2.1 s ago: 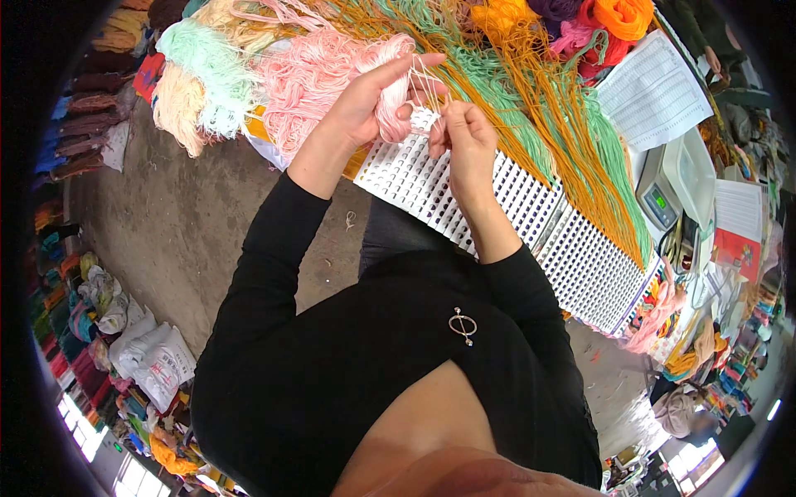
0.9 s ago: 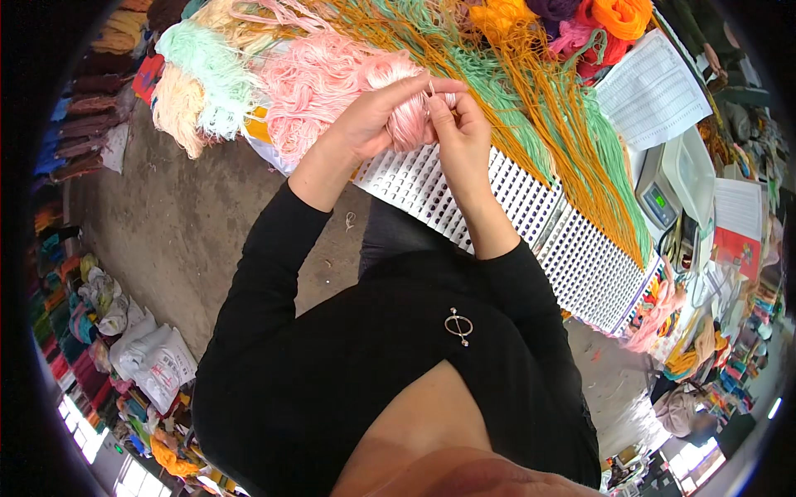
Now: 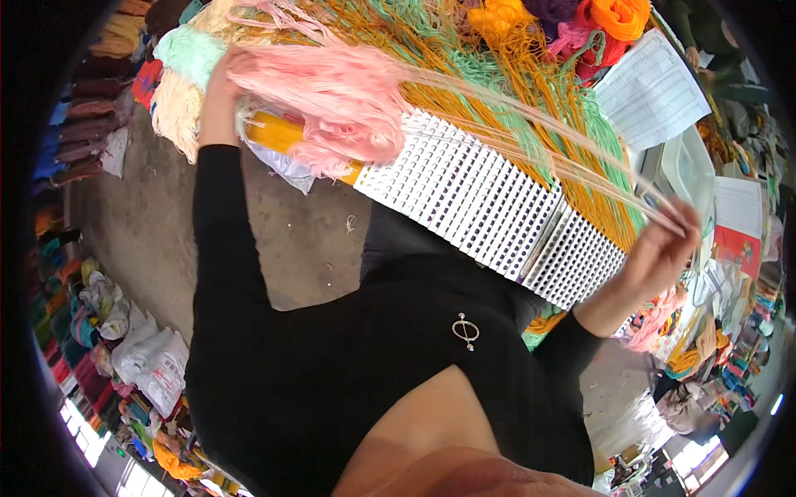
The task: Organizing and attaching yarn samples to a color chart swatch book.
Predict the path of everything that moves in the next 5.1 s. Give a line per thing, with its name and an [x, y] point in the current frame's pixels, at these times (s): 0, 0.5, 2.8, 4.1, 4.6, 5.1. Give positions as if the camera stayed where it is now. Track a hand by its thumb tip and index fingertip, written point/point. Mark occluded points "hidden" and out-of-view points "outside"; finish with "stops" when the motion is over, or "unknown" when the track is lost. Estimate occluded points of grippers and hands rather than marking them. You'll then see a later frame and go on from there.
pink yarn bundle: [330, 99] [281, 85] [285, 64] [331, 80] stops
pink yarn sample strands: [547, 139] [600, 259] [364, 66] hidden hidden hidden
left hand: [224, 48]/[217, 55] [290, 31]/[318, 27] outside [415, 60]/[443, 70] [418, 58]/[451, 84] [429, 69]/[462, 84]
right hand: [696, 237]/[688, 224] [549, 167]/[553, 158] [434, 126]/[433, 133] [460, 113]/[449, 122] [480, 99]/[466, 103] [451, 102]/[442, 106]

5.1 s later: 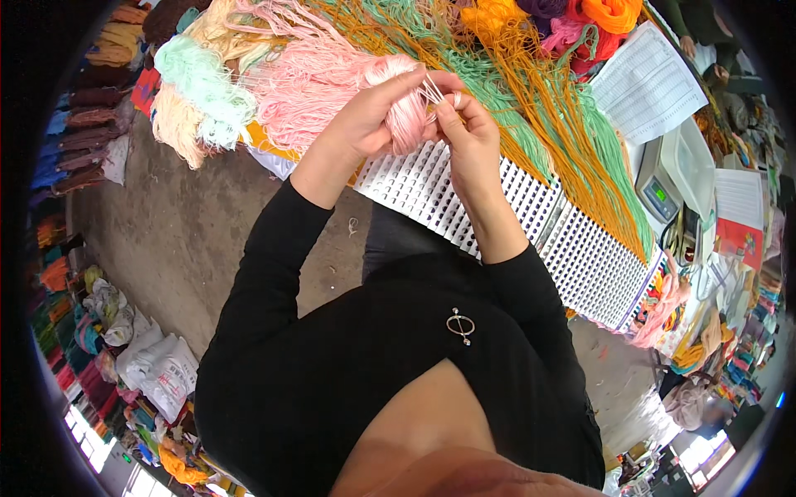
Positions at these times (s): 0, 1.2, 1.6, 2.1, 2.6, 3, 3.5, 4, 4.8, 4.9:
pink yarn bundle: [328, 87] [326, 86] [322, 86] [349, 97] [248, 86] [319, 93] [333, 102] [337, 105] [331, 111] [373, 81]
pink yarn sample strands: hidden hidden hidden [513, 113] [612, 260] [555, 216] [552, 218] [549, 215] [426, 115] [426, 115]
left hand: [423, 69]/[456, 83] [414, 65]/[435, 70] [411, 65]/[436, 70] [300, 51]/[306, 64] [165, 38]/[190, 22] [420, 124]/[419, 139] [437, 119]/[434, 123] [422, 108]/[423, 118] [376, 64]/[390, 64] [377, 66]/[390, 67]
right hand: [446, 101]/[437, 106] [456, 105]/[446, 111] [443, 108]/[432, 116] [612, 147]/[603, 130] [684, 270]/[679, 258] [448, 124]/[446, 129] [446, 113]/[444, 127] [440, 123]/[449, 122] stops

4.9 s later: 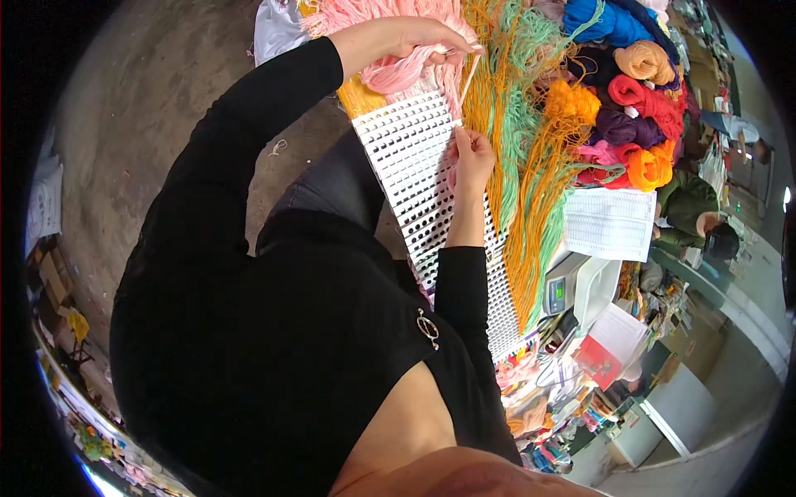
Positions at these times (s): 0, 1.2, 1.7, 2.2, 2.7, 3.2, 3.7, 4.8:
pink yarn bundle: [454, 56] [297, 51] [413, 23] [402, 27] [400, 46] [404, 29] [403, 24] [408, 24]
pink yarn sample strands: [460, 114] [456, 106] [463, 121] [455, 136] [466, 96] [459, 106] [455, 116] [477, 65]
left hand: [472, 51]/[476, 60] [449, 49]/[489, 46] [469, 77]/[484, 80] [454, 95]/[444, 88] [484, 33]/[492, 42] [472, 74]/[466, 75] [449, 100]/[442, 93] outside
right hand: [461, 129]/[461, 135] [464, 126]/[462, 134] [478, 132]/[467, 133] [467, 128]/[461, 134] [462, 127]/[458, 134] [462, 128]/[460, 136] [460, 128]/[459, 136] [446, 121]/[469, 130]

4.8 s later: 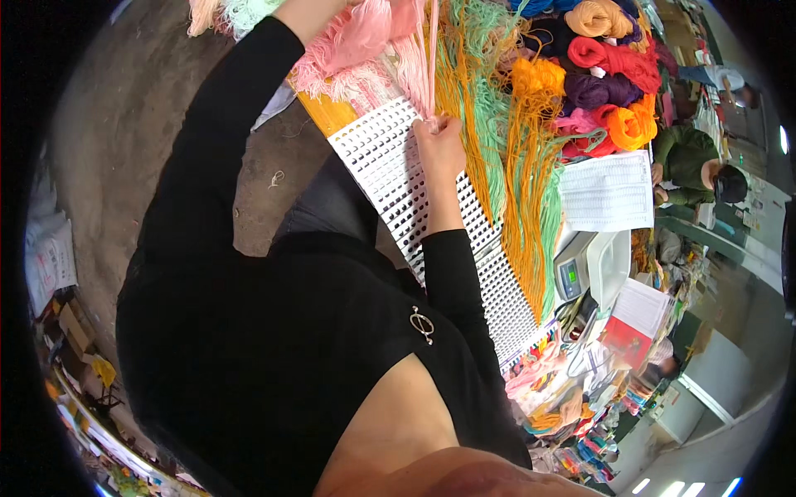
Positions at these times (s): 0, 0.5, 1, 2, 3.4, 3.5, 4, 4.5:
pink yarn bundle: [354, 40] [359, 36] [368, 40] [366, 28] [360, 36] [377, 48] [355, 21] [374, 48]
pink yarn sample strands: [430, 62] [423, 111] [430, 122] [425, 109] [422, 102] hidden hidden hidden
left hand: outside [420, 97]/[421, 89] [433, 115]/[419, 102] [439, 77]/[453, 46] [419, 84]/[439, 50] [427, 110]/[456, 85] [403, 41]/[399, 27] [476, 94]/[486, 115]
right hand: [418, 123]/[444, 128] [416, 125]/[438, 129] [420, 126]/[439, 131] [419, 126]/[437, 132] [421, 128]/[437, 133] [425, 128]/[441, 135] [417, 125]/[437, 130] [460, 116]/[454, 115]

